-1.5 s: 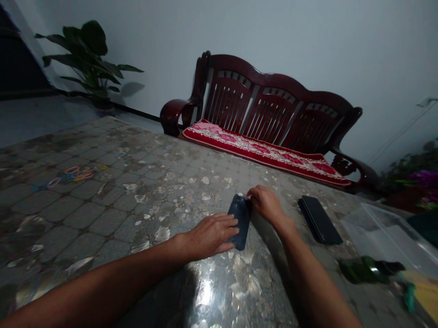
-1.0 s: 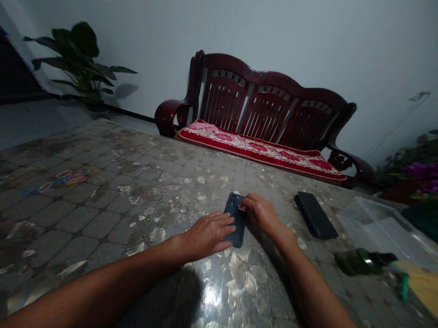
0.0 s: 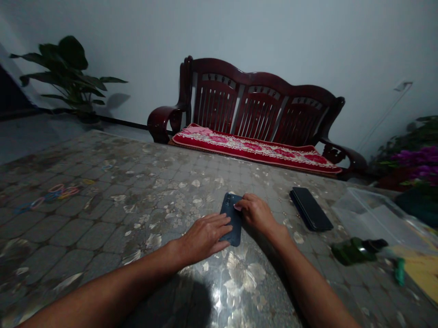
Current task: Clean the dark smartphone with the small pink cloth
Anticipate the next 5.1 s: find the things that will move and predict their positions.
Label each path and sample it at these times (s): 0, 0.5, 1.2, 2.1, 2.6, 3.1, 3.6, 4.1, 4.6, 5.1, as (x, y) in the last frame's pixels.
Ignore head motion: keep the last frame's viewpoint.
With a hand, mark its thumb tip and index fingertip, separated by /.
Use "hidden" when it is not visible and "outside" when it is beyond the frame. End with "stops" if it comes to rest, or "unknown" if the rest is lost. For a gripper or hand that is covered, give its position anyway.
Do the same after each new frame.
dark blue smartphone: (231, 220) (231, 220) (233, 194) stops
small pink cloth: (237, 208) (235, 199) (234, 189) (236, 187) (235, 189) (236, 188) (234, 191) (228, 190) (230, 192) (234, 188)
left hand: (228, 245)/(232, 231) (227, 233)/(232, 220) (231, 213)/(235, 204) (229, 212)/(233, 202) (229, 213)/(232, 203) stops
right hand: (244, 207)/(236, 209) (240, 201)/(232, 200) (236, 191)/(232, 192) (237, 190)/(233, 190) (237, 189)/(234, 190) (238, 189)/(235, 189) (238, 190)/(233, 191) (231, 189)/(229, 192) (233, 191)/(230, 193) (237, 189)/(233, 190)

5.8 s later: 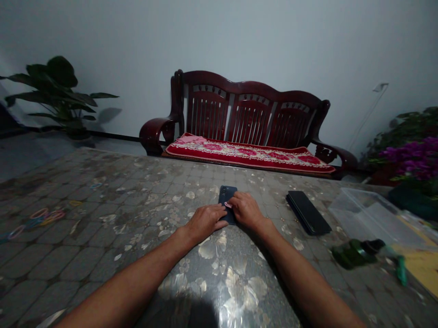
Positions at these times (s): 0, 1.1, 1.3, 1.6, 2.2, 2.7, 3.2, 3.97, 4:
dark blue smartphone: (227, 205) (227, 205) (227, 205) (227, 205) (224, 205) (222, 210) (223, 212) (220, 217) (220, 217)
small pink cloth: (228, 205) (231, 211) (233, 207) (233, 216) (238, 205) (233, 211) (235, 207) (228, 203) (230, 202)
left hand: (225, 224)/(228, 216) (220, 210)/(222, 213) (215, 207)/(223, 204) (215, 205)/(236, 195) (212, 211)/(219, 195) (222, 221)/(210, 207) (219, 229)/(210, 213) (211, 239)/(216, 219) (211, 239)/(216, 220)
right hand: (232, 205)/(228, 207) (235, 212)/(230, 214) (237, 209)/(232, 210) (238, 216)/(233, 219) (243, 206)/(236, 207) (239, 212)/(233, 213) (239, 209)/(235, 211) (230, 204)/(229, 206) (231, 201)/(231, 204)

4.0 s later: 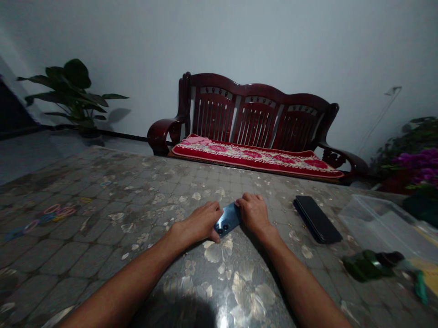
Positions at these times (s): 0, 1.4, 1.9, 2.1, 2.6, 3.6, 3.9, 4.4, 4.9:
dark blue smartphone: (227, 220) (232, 216) (235, 215) stops
small pink cloth: (237, 204) (235, 214) (238, 216) (242, 208) (244, 206) (237, 198) (237, 194) (234, 193) (240, 197)
left hand: (217, 242)/(222, 222) (230, 242)/(226, 223) (234, 241)/(227, 220) (234, 241)/(226, 221) (232, 241)/(229, 221) (237, 241)/(236, 222) stops
right hand: (238, 204)/(237, 207) (237, 213)/(233, 215) (243, 216)/(237, 217) (245, 208)/(241, 210) (246, 207)/(242, 208) (241, 199)/(236, 199) (238, 193)/(236, 196) (239, 193)/(234, 194) (243, 196)/(239, 198)

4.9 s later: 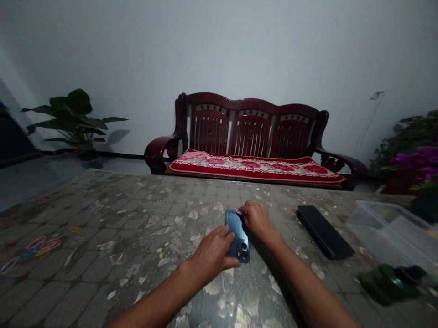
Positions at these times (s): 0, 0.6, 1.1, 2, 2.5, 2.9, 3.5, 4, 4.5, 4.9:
dark blue smartphone: (237, 235) (236, 236) (236, 236) (233, 230) (235, 226) (235, 221) (228, 220) (229, 218) (230, 218) (233, 214)
small pink cloth: (239, 212) (238, 227) (239, 232) (248, 214) (245, 215) (245, 209) (234, 214) (229, 216) (234, 213) (250, 208)
left hand: (237, 266)/(235, 243) (237, 266)/(236, 239) (236, 267)/(235, 237) (220, 255)/(228, 238) (235, 247)/(233, 231) (227, 234)/(234, 223) (222, 229)/(230, 220) (222, 227)/(228, 222) (221, 227)/(225, 221) (222, 224)/(223, 222)
right hand: (242, 211)/(238, 213) (241, 226)/(236, 228) (242, 231)/(236, 232) (252, 215)/(247, 215) (250, 217)/(244, 216) (249, 211)/(243, 210) (238, 220)/(231, 216) (232, 223)/(227, 218) (238, 220)/(232, 215) (254, 209)/(248, 206)

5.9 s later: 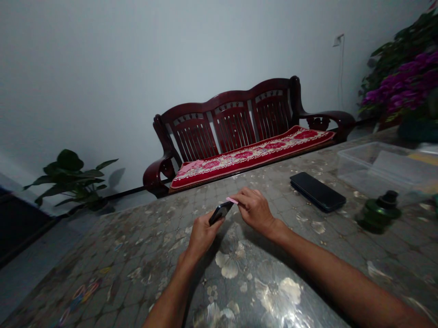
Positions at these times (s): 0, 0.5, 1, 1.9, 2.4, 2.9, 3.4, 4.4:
dark blue smartphone: (221, 212) (221, 211) (219, 217) (218, 211) (213, 206) (214, 207) (213, 206) (230, 219)
small pink cloth: (233, 200) (230, 197) (234, 194) (232, 203) (228, 201) (229, 202) (227, 210) (232, 205)
left hand: (223, 219)/(223, 223) (226, 215)/(226, 216) (223, 212)/(225, 206) (196, 196)/(210, 185) (195, 204)/(202, 195) (196, 205)/(202, 196) (188, 196)/(202, 187) (207, 200)/(229, 195)
right hand: (239, 200)/(229, 200) (238, 199)/(228, 197) (241, 194)/(230, 194) (237, 203)/(229, 206) (235, 203)/(224, 201) (238, 204)/(225, 202) (232, 211)/(227, 214) (233, 207)/(227, 208)

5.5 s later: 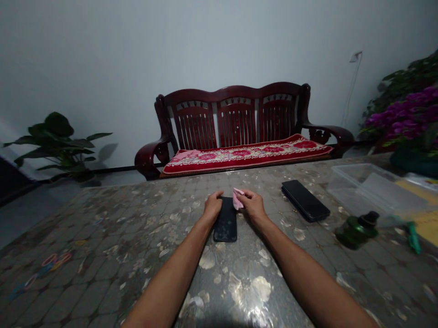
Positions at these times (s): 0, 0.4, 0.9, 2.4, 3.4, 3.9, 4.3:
small pink cloth: (237, 199) (243, 197) (234, 199) (225, 200) (220, 200) (219, 204) (218, 207)
left hand: (218, 191)/(218, 186) (216, 209)/(215, 209) (229, 243)/(233, 237) (229, 249)/(231, 245) stops
right hand: (235, 194)/(235, 192) (245, 191)/(243, 191) (236, 199)/(234, 199) (228, 200)/(227, 203) (223, 200)/(220, 202) (224, 202)/(218, 206) (222, 206)/(218, 209)

